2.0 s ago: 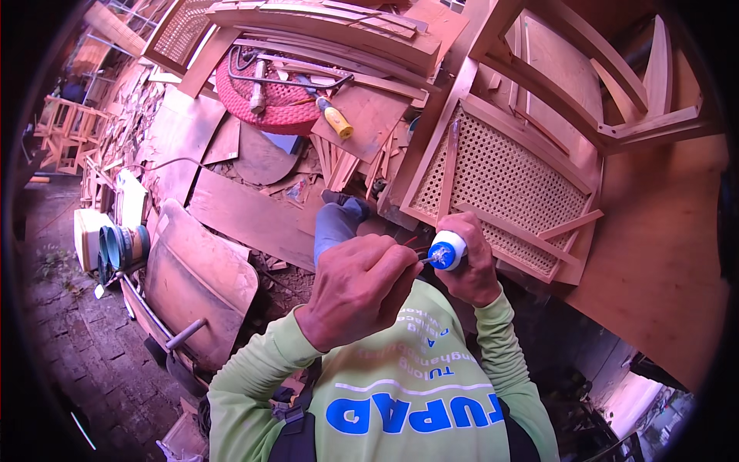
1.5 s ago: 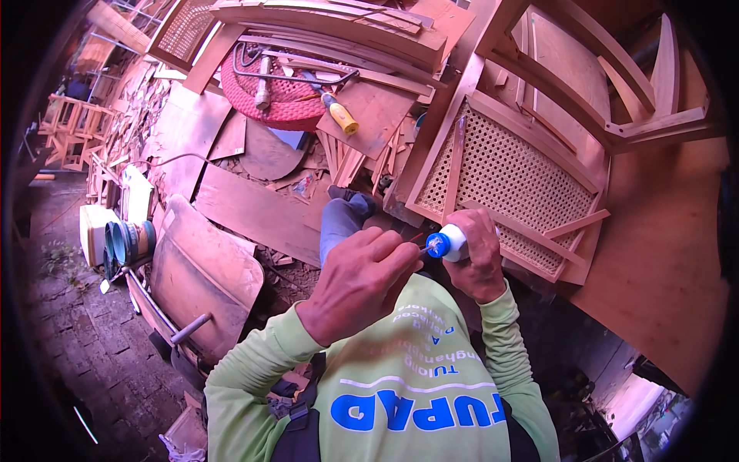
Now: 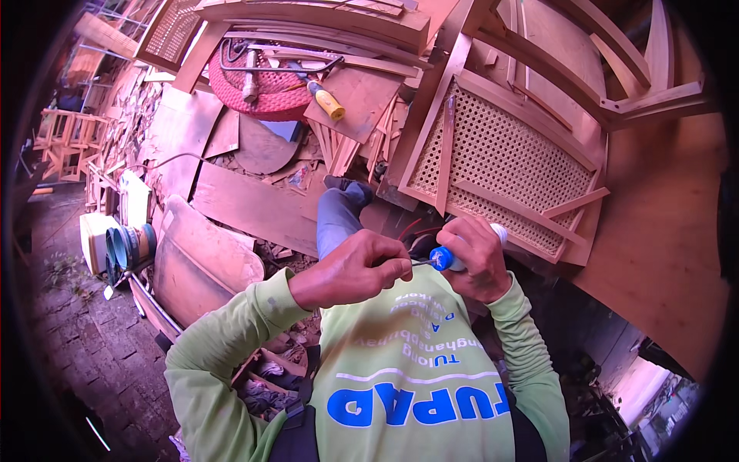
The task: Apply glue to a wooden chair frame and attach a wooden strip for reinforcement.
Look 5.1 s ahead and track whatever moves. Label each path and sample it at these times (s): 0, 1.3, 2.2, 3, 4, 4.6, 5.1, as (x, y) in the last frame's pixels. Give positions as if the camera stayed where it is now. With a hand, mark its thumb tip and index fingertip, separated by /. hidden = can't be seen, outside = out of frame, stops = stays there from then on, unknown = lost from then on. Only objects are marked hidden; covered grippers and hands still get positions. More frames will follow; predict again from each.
white glue bottle with blue cap: (469, 247) (482, 243) (553, 224) (514, 240) (466, 199) (370, 190) (377, 208)
thin metal pick: (419, 262) (428, 259) (387, 196) (474, 240) hidden hidden hidden
left hand: (407, 270)/(405, 277) (420, 264)/(415, 274) (358, 211)/(360, 217) (439, 256)/(447, 242) (320, 121)/(314, 98) (376, 211)/(373, 183) (387, 221)/(385, 186)
right hand: (441, 262)/(443, 240) (456, 255)/(455, 238) (532, 220)/(546, 207) (493, 231)/(512, 215) (458, 194)/(472, 177) (458, 163)/(469, 162) (435, 155)/(448, 154)

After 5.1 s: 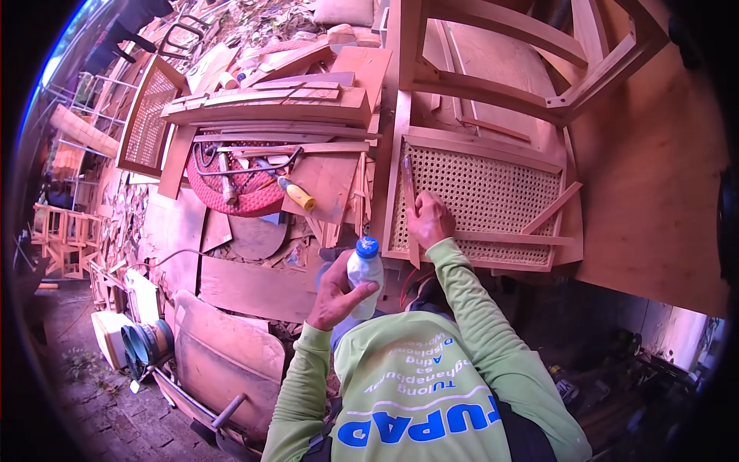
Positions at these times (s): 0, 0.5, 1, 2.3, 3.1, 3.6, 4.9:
white glue bottle with blue cap: (365, 278) (364, 277) (365, 282) (361, 278) (347, 268) (349, 255) (352, 236)
short mitred wooden strip: (410, 208) (402, 210) (397, 210) (422, 224) (395, 266) (380, 269) (369, 265)
left hand: (376, 288)/(367, 257) (373, 278)/(367, 255) (376, 282)/(367, 260) (367, 286)/(360, 254) (356, 293)/(345, 259) (347, 270)/(342, 236) (348, 254)/(342, 225)
right hand: (408, 211)/(419, 206) (400, 214)/(414, 211) (392, 213)/(406, 214) (430, 229)/(425, 220) (396, 278)/(385, 264) (379, 278)/(371, 267) (366, 279)/(360, 265)

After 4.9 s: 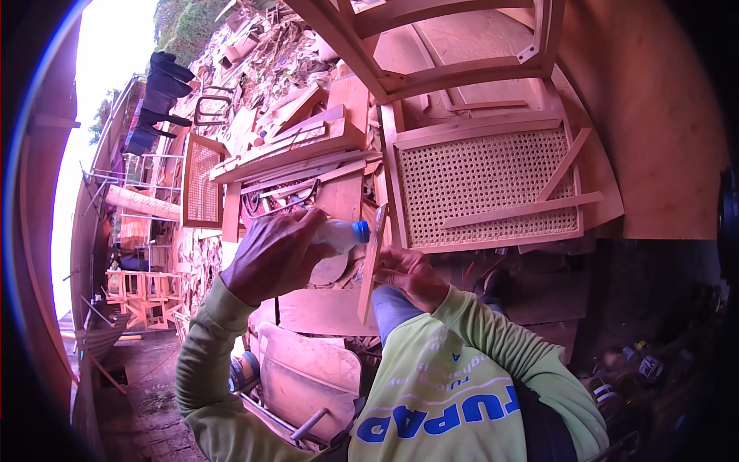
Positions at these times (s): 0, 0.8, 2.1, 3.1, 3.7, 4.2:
white glue bottle with blue cap: (329, 238) (319, 232) (297, 246) (318, 242) (316, 250) (320, 244)
left hand: (330, 252)/(318, 231) (313, 244)/(303, 217) (307, 258)/(292, 237) (323, 260)/(316, 232) (321, 260)/(312, 240) (324, 256)/(317, 242)

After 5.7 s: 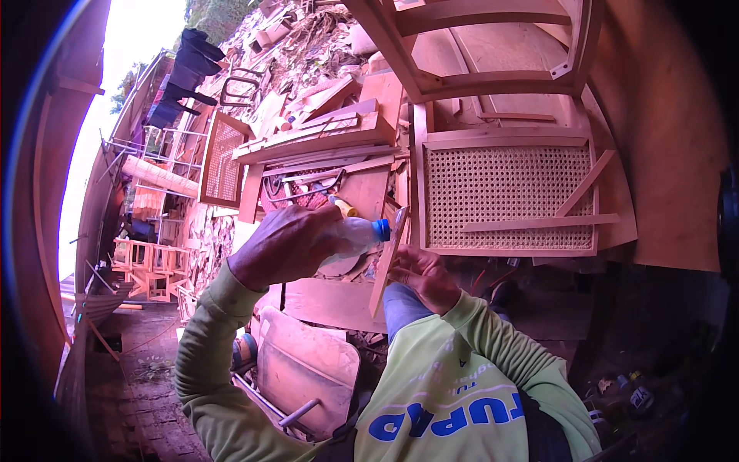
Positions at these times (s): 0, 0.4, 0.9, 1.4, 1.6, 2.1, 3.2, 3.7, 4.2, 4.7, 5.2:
white glue bottle with blue cap: (348, 238) (352, 228) (357, 235) (359, 244) (360, 247) (363, 257) (358, 278) (358, 281) (367, 264) (373, 244) (376, 283)
short mitred wooden strip: (387, 261) (386, 260) (387, 259) (389, 257) (390, 258) (400, 248) (424, 223) (427, 219) (439, 211) (440, 208) (423, 204)
left hand: (345, 248)/(337, 229) (350, 239)/(338, 222) (359, 246)/(341, 231) (357, 258)/(342, 239) (358, 262)/(342, 242) (360, 266)/(348, 252) (357, 288)/(346, 274) (359, 291)/(346, 277) (366, 275)/(352, 262) (376, 256)/(367, 235) (378, 282)/(376, 274)
right hand: (389, 272)/(382, 261) (391, 270)/(385, 260) (397, 269)/(390, 257) (400, 267)/(393, 253) (399, 268)/(393, 255) (405, 257)/(401, 245) (439, 227)/(431, 212) (444, 220)/(439, 203) (474, 203)/(466, 189) (481, 195)/(468, 186) (447, 198)/(456, 191)

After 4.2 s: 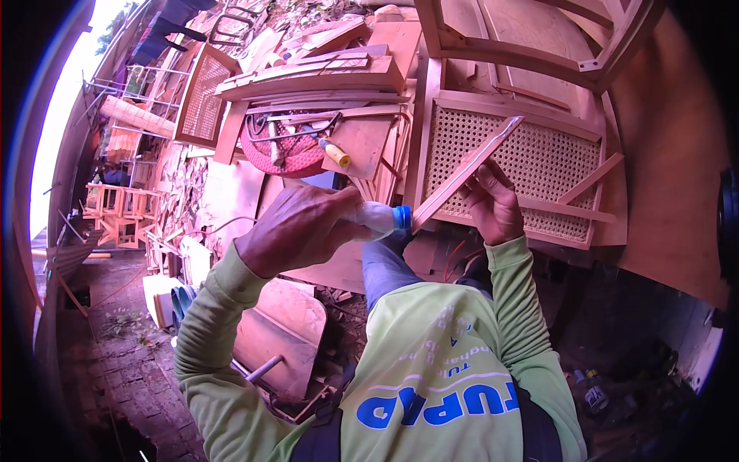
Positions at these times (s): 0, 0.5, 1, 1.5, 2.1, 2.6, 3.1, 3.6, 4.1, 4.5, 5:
white glue bottle with blue cap: (366, 221) (377, 198) (364, 242) (358, 249) (360, 251) (361, 251) (363, 253) (364, 253) (365, 243) (368, 248) (374, 232)
short mitred wooden strip: (465, 172) (440, 166) (403, 159) (398, 159) (396, 156) (399, 155) (402, 157) (399, 158) (408, 144) (475, 110) (475, 110)
left hand: (364, 233)/(348, 216) (380, 213)/(370, 186) (367, 241)/(364, 232) (359, 249)/(361, 234) (363, 251)/(363, 241) (363, 251)/(362, 241) (365, 254)/(365, 246) (364, 253)/(367, 243) (367, 244)/(366, 234) (370, 249)/(373, 238) (375, 227)/(380, 220)
right hand: (485, 171)/(479, 155) (491, 164)/(478, 153) (449, 161)/(460, 156) (441, 157)/(455, 151) (440, 153)/(454, 148) (440, 150)/(454, 145) (441, 151)/(455, 142) (443, 156)/(452, 144) (447, 155)/(452, 150) (441, 163)/(447, 160) (542, 209)/(546, 217)

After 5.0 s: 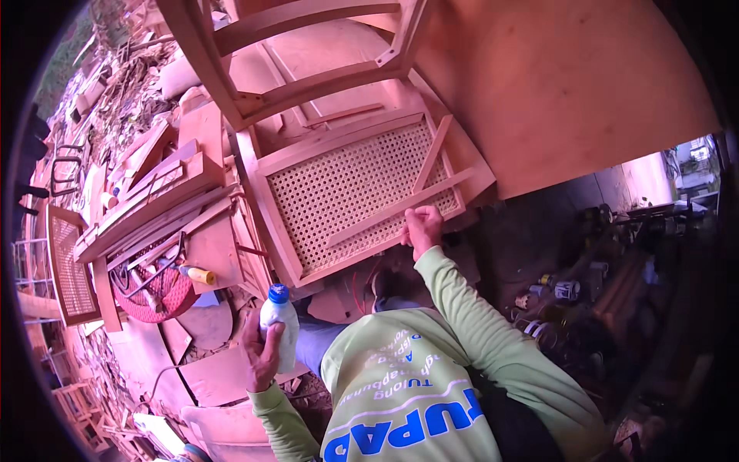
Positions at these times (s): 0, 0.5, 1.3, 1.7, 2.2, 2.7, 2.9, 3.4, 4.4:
white glue bottle with blue cap: (278, 327) (284, 318) (288, 238) (283, 208) (291, 199) (307, 196) (300, 192) (313, 197) (323, 222)
long mitred wooden strip: (403, 207) (408, 210) (320, 255) (295, 268) (295, 265) (295, 265) (299, 263) (302, 262) (311, 262)
left hand: (276, 323)/(275, 313) (285, 314)/(283, 303) (287, 256)/(275, 227) (272, 225)/(272, 193) (283, 219)/(279, 177) (303, 222)/(305, 170) (295, 218)/(293, 171) (305, 216)/(298, 182) (307, 243)/(319, 187)
right hand: (406, 207)/(414, 211) (412, 191)/(415, 198) (308, 287)/(299, 271) (288, 301)/(282, 287) (288, 302)/(282, 285) (288, 302)/(286, 286) (290, 299)/(288, 286) (293, 298)/(290, 284) (302, 295)/(294, 285)

